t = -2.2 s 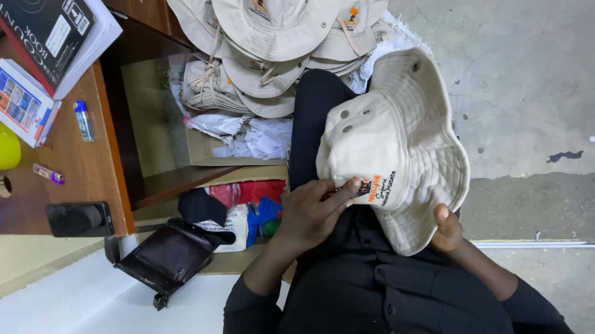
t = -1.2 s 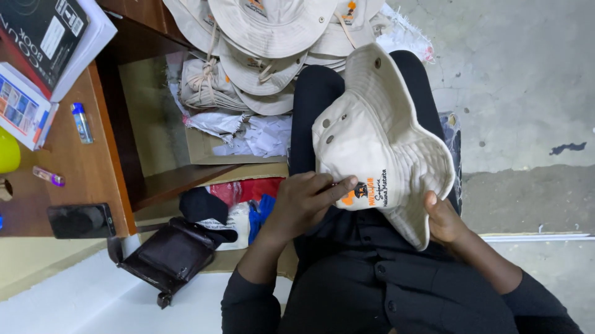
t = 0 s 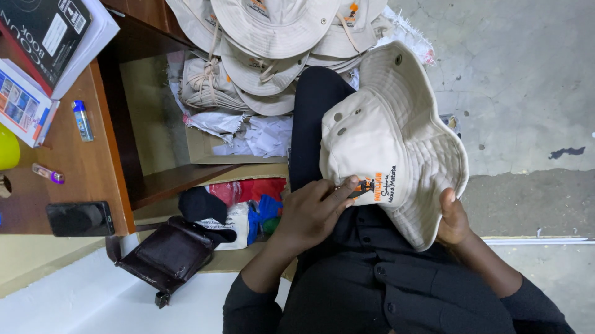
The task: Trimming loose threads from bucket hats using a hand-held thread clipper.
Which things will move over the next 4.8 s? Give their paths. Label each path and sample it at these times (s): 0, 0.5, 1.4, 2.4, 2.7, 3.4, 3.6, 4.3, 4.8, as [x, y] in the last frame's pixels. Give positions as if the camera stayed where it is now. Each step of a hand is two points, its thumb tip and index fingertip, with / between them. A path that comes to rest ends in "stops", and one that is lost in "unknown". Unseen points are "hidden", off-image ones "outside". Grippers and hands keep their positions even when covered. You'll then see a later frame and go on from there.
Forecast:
right hand: [459, 183]/[412, 175] [460, 183]/[411, 178] [463, 179]/[409, 172] [468, 171]/[405, 160] [470, 172]/[404, 161] [469, 169]/[404, 156] [469, 168]/[403, 156] [484, 166]/[412, 151] [486, 165]/[407, 155]

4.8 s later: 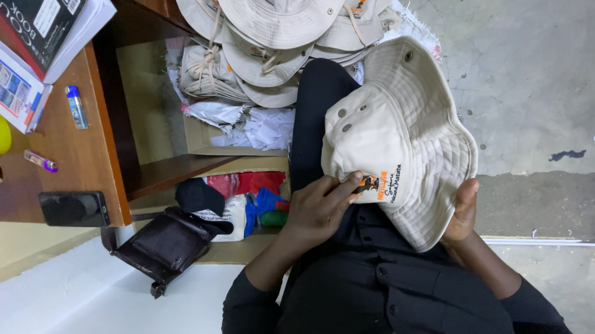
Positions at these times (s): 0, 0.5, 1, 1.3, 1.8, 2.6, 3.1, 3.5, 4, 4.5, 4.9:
small black thread clipper: [357, 188] [357, 188] [358, 188] [361, 189] [357, 187] [356, 185] [358, 179] [369, 186] [376, 192] [378, 196] [379, 198]
left hand: [352, 196]/[361, 173] [352, 194]/[363, 169] [354, 191]/[364, 174] [356, 192]/[365, 175] [351, 191]/[361, 176] [355, 184]/[364, 173] [355, 181]/[364, 165] [365, 193]/[373, 169] [370, 200]/[380, 180] [372, 205]/[381, 186] [374, 205]/[383, 183]
right hand: [497, 169]/[415, 156] [495, 168]/[414, 151] [490, 165]/[410, 142] [497, 162]/[416, 137] [496, 167]/[418, 139] [490, 161]/[416, 132] [444, 216]/[419, 186] [413, 185]/[404, 172] [410, 199]/[413, 174] [412, 180]/[406, 167] [413, 179]/[407, 166]

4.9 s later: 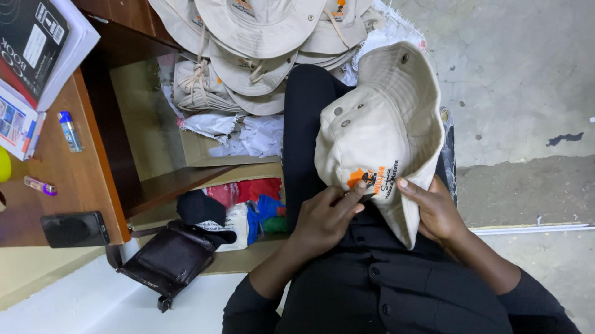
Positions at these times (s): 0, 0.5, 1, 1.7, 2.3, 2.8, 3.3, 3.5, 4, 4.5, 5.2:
left hand: [360, 205]/[366, 183] [352, 201]/[363, 187] [344, 202]/[361, 187] [349, 204]/[360, 184] [348, 202]/[359, 182] [351, 203]/[361, 181] [353, 204]/[363, 181] [353, 204]/[363, 181] [349, 202]/[359, 180] stops
right hand: [395, 177]/[390, 164] [394, 176]/[385, 167] [390, 177]/[383, 168] [394, 183]/[391, 166] [398, 182]/[393, 166] [398, 186]/[394, 171] [398, 189]/[396, 175] [397, 185]/[393, 169] [398, 185]/[395, 165] [399, 186]/[398, 168] [402, 181]/[399, 166]

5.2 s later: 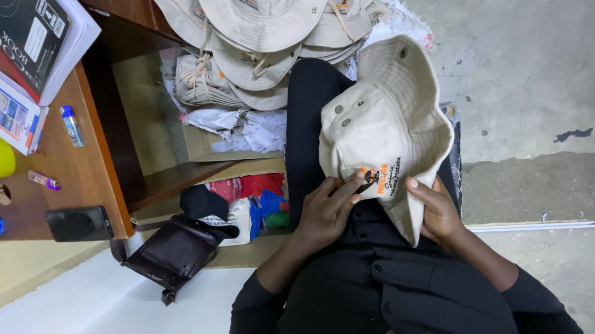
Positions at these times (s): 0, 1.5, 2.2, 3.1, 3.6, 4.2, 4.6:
beige bucket hat with orange logo: [386, 140] [386, 139] [383, 140] [386, 138] [387, 135] [370, 139] [365, 139]
small black thread clipper: [362, 187] [360, 190] [357, 193] [355, 173] [352, 175] hidden hidden
left hand: [355, 196]/[362, 172] [353, 194]/[362, 176] [347, 198]/[361, 189] [351, 183]/[348, 163] [348, 185]/[349, 166] [365, 253]/[388, 249] [299, 139]/[290, 112]
right hand: [406, 178]/[404, 162] [410, 174]/[404, 166] [412, 174]/[405, 171] [383, 179]/[378, 155] [384, 183]/[372, 161] [394, 159]/[379, 163] [393, 147]/[381, 153]

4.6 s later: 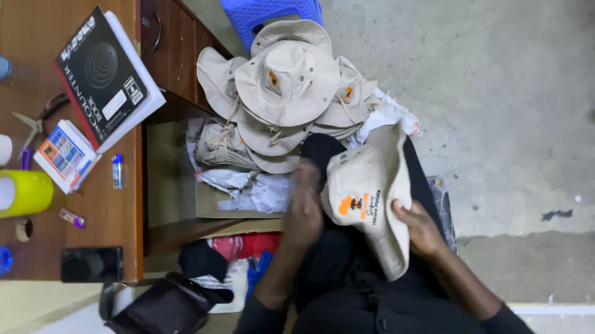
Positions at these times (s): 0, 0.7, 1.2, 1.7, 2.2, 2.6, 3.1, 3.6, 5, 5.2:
small black thread clipper: hidden [349, 216] [358, 226] [362, 229] [361, 228] [361, 229] [358, 221] stops
left hand: [316, 191]/[309, 170] [353, 224]/[347, 195] [358, 233]/[359, 211] [362, 235]/[365, 215] [361, 233]/[364, 213] [360, 234]/[365, 217] [357, 228]/[361, 216] [358, 228]/[365, 217] [351, 223]/[355, 209] [354, 223]/[358, 212]
right hand: [394, 201]/[384, 207] [397, 205]/[387, 212] [390, 210]/[382, 221] [389, 205]/[383, 229] [386, 205]/[383, 228] [385, 205]/[380, 229] [384, 205]/[381, 226] [382, 208]/[383, 229] [385, 212]/[379, 230] [384, 215]/[379, 234]

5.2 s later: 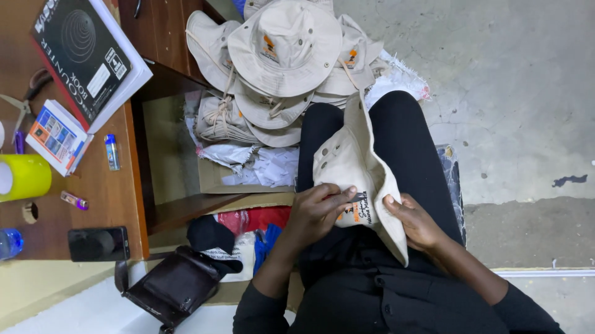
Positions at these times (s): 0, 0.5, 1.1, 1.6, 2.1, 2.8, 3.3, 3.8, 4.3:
beige bucket hat with orange logo: [359, 178] [363, 176] [365, 170] [364, 154] [357, 162] [350, 159] [368, 155] stops
small black thread clipper: [353, 199] [326, 189] [261, 185] hidden hidden hidden hidden hidden [361, 203]
white embroidery backing paper: hidden hidden hidden [358, 192] [363, 187] [352, 174] [360, 173] [343, 176] [354, 154]
left hand: [351, 203]/[357, 192] [331, 193]/[334, 177] [269, 178]/[269, 157] [292, 188]/[298, 174] [345, 194]/[343, 182] [329, 172]/[331, 171] [341, 173]/[346, 172] [348, 183]/[342, 185] [355, 191]/[355, 198]
right hand: [384, 194]/[378, 214] [392, 190]/[385, 207] [373, 195]/[374, 183] [359, 216]/[349, 207] [358, 232]/[347, 204] [372, 167]/[375, 162] [370, 175]/[367, 145] [343, 180]/[340, 172] [351, 138]/[352, 146]

